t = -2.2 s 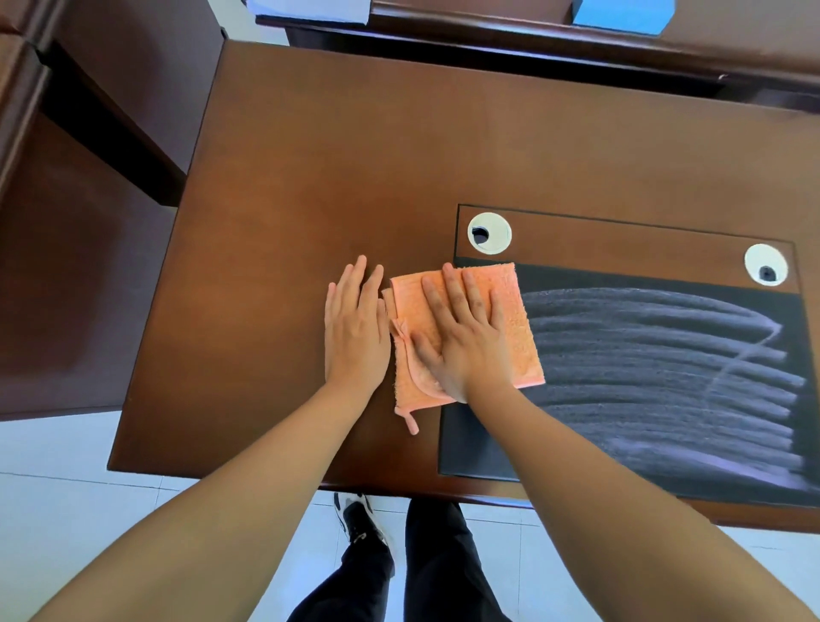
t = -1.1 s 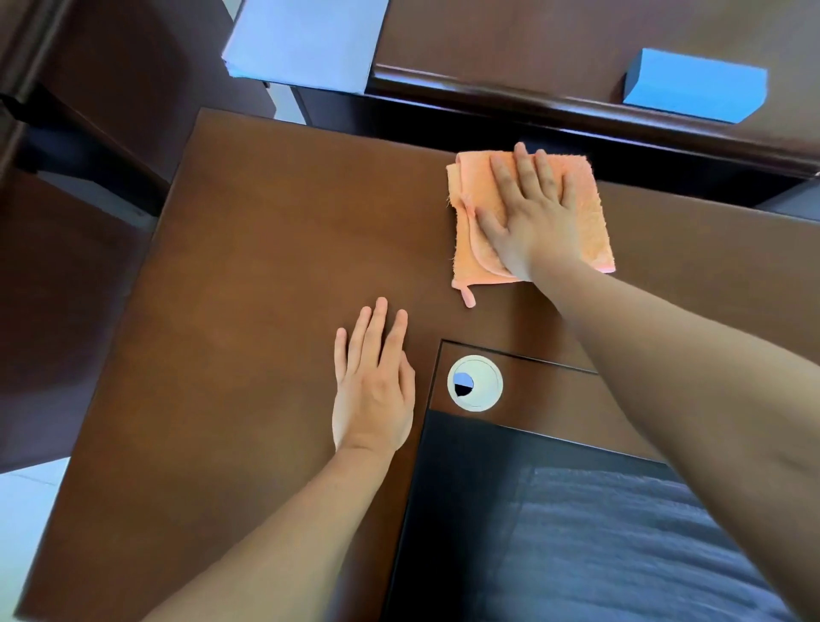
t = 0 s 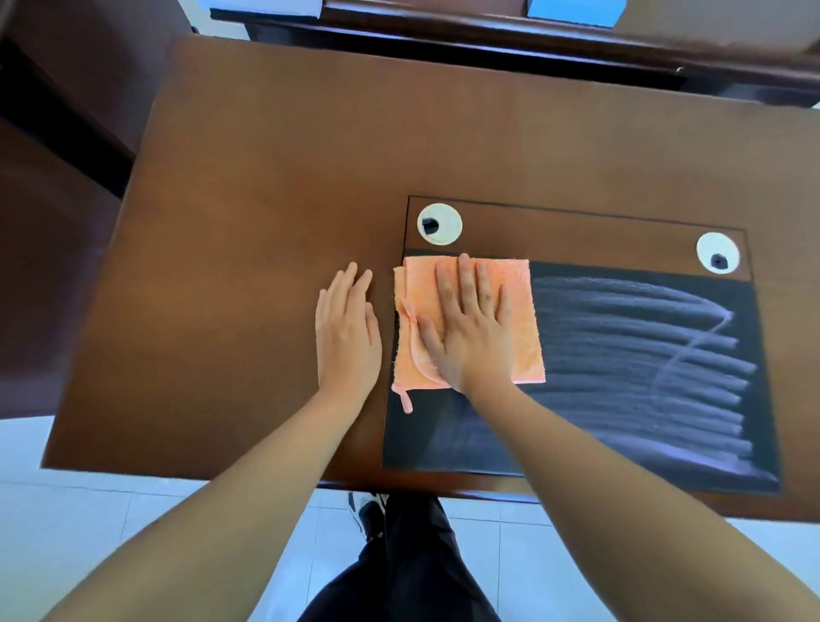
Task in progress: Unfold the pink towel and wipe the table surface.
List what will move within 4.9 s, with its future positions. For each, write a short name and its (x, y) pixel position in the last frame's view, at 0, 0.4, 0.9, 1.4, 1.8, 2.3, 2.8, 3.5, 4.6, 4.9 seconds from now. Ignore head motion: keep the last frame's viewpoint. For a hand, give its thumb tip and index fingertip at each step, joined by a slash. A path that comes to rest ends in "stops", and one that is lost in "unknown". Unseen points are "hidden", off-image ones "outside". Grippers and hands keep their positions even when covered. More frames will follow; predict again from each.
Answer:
folded peach-pink towel: (469, 322) (459, 418) (485, 343) (514, 219) (531, 133) (531, 118) (538, 242) (529, 434) (588, 223) (600, 158)
left hand: (364, 303)/(366, 275) (360, 330)/(364, 300) (385, 287)/(386, 259) (434, 210)/(427, 184) (444, 210)/(433, 186) (439, 212)/(431, 185) (441, 214)/(435, 191) (427, 367)/(433, 331) (523, 224)/(506, 197) (528, 225)/(507, 195)
right hand: (428, 311)/(451, 264) (413, 407)/(437, 354) (439, 336)/(454, 283) (474, 215)/(482, 171) (492, 122)/(499, 88) (495, 107)/(505, 74) (503, 233)/(518, 191) (486, 426)/(505, 373) (551, 220)/(557, 175) (564, 151)/(567, 114)

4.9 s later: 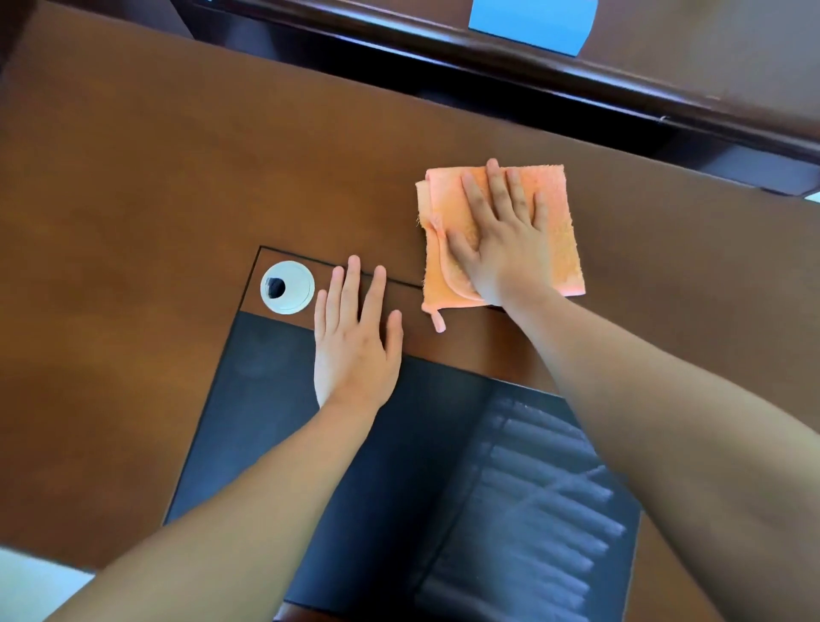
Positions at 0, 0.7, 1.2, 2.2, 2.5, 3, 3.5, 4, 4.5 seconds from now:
folded peach-pink towel: (501, 236) (516, 244) (483, 410) (463, 534) (520, 430) (585, 267) (607, 216) (594, 376) (557, 581)
left hand: (386, 309)/(371, 267) (391, 309)/(374, 269) (340, 397)/(337, 355) (344, 446)/(350, 409) (409, 393)/(415, 353) (479, 333)/(471, 288) (477, 332)/(472, 288) (478, 344)/(479, 301) (446, 501)/(454, 454)
right hand: (452, 222)/(473, 173) (468, 229)/(493, 180) (437, 396)/(468, 341) (413, 524)/(433, 457) (470, 421)/(488, 359) (539, 257)/(557, 204) (566, 202)/(587, 155) (553, 363)/(582, 310) (512, 559)/(550, 501)

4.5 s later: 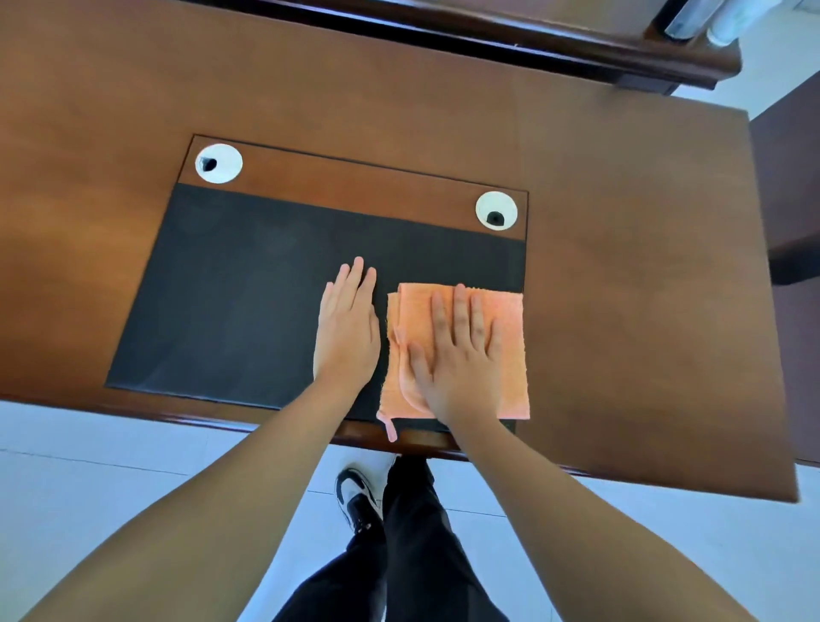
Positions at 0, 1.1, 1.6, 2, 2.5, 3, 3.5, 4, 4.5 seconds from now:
folded peach-pink towel: (456, 353) (515, 224) (533, 115) (538, 113) (541, 237) (538, 387) (556, 356) (590, 231) (599, 132)
left hand: (362, 305)/(366, 270) (436, 213)/(434, 184) (458, 198)/(445, 169) (457, 198)/(445, 171) (451, 208)/(445, 183) (447, 330)/(444, 295) (455, 303)/(454, 277) (513, 227)/(504, 197) (517, 222)/(505, 194)
right hand: (418, 339)/(445, 294) (478, 215)/(492, 175) (502, 99)/(512, 69) (509, 100)/(520, 70) (511, 226)/(528, 189) (500, 376)/(521, 329) (514, 349)/(527, 300) (557, 224)/(567, 183) (572, 122)/(575, 92)

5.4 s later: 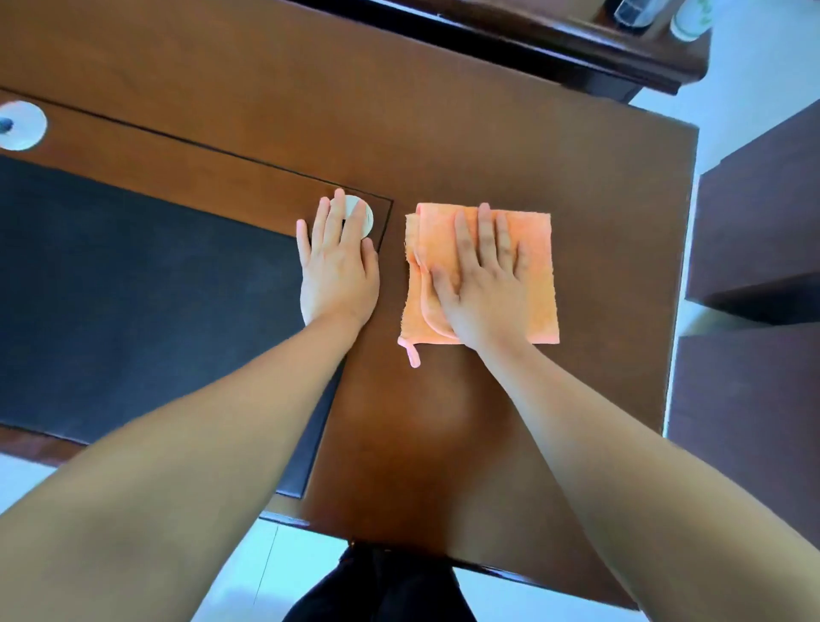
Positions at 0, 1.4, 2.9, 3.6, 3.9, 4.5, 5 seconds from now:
folded peach-pink towel: (480, 274) (536, 312) (579, 287) (560, 502) (579, 481) (630, 328) (640, 191)
left hand: (355, 241)/(356, 204) (437, 268)/(432, 230) (470, 231)/(455, 195) (468, 371)/(460, 328) (490, 347)/(487, 309) (543, 225)/(535, 183) (538, 212)/(526, 171)
right hand: (442, 264)/(468, 215) (491, 302)/(511, 249) (542, 274)/(567, 228) (511, 482)/(546, 427) (530, 462)/(558, 405) (589, 311)/(615, 263) (609, 175)/(625, 137)

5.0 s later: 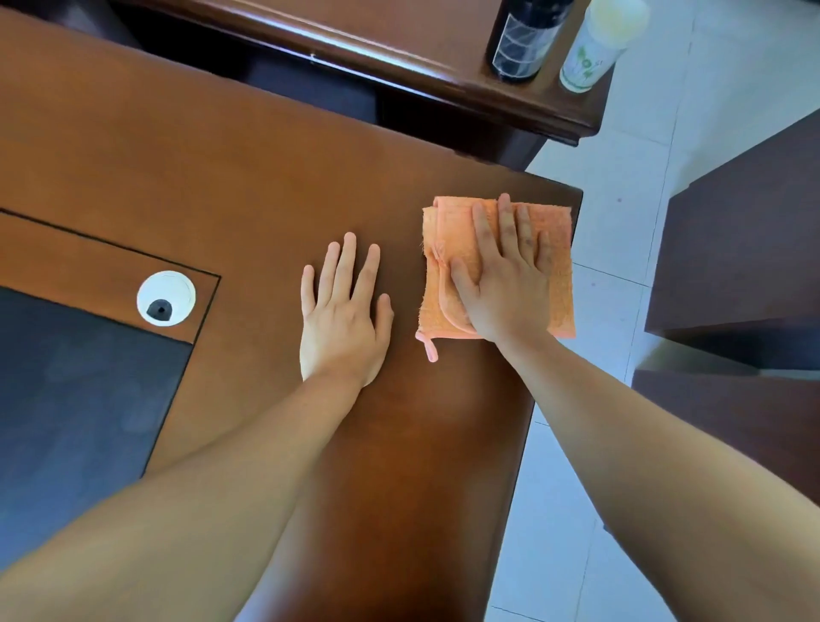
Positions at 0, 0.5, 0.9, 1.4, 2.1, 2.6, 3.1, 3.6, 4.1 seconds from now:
folded peach-pink towel: (497, 268) (501, 238) (501, 240) (498, 150) (491, 245) (497, 225) (497, 246) (473, 359) (426, 534)
left hand: (376, 292)/(366, 246) (376, 292)/(365, 246) (376, 291)/(365, 246) (377, 294)/(365, 247) (377, 292)/(366, 247) (377, 293)/(366, 247) (377, 293)/(367, 246) (361, 330)/(361, 287) (249, 482)/(246, 427)
right hand: (459, 251)/(486, 207) (503, 198)/(512, 162) (503, 204)/(508, 195) (547, 174)/(533, 171) (449, 229)/(478, 190) (452, 212)/(483, 164) (455, 235)/(490, 186) (430, 347)/(472, 296) (380, 520)/(431, 467)

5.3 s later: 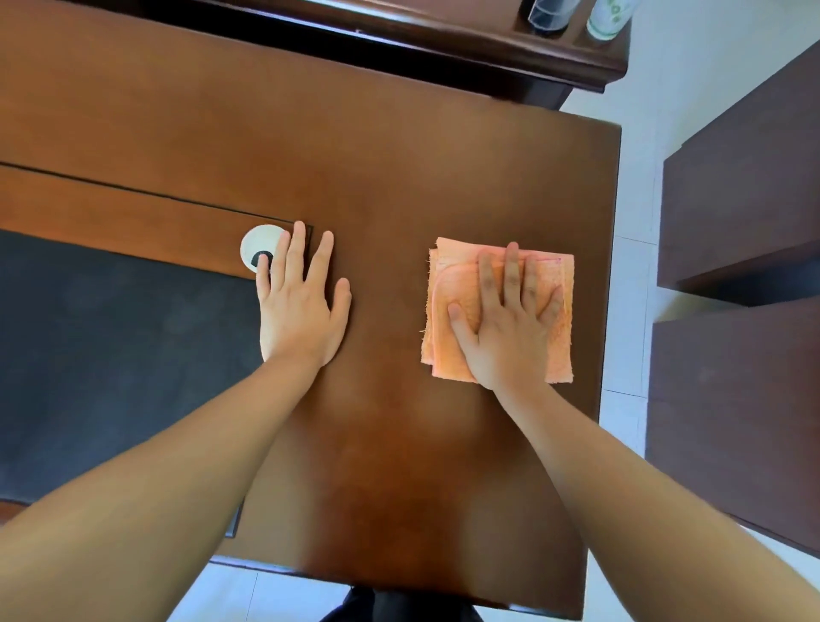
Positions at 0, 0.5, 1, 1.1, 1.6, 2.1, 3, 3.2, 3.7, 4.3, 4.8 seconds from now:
folded peach-pink towel: (498, 310) (483, 177) (471, 150) (468, 174) (442, 347) (386, 499) (384, 292) (383, 235) (368, 130) (356, 203) (302, 391)
left hand: (338, 277)/(320, 233) (335, 277)/(320, 233) (337, 278)/(321, 234) (336, 278)/(322, 233) (316, 286)/(322, 253) (240, 365)/(249, 325) (229, 240)/(222, 199) (232, 242)/(223, 201) (233, 244)/(223, 202) (231, 244)/(226, 202) (134, 336)/(145, 290)
right hand: (455, 302)/(491, 254) (443, 166)/(472, 127) (430, 139)/(461, 100) (427, 164)/(459, 125) (400, 336)/(443, 294) (346, 474)/(398, 432) (343, 281)/(382, 235) (342, 226)/(377, 182) (324, 115)/(358, 79) (310, 191)/(350, 154) (261, 374)/(311, 333)

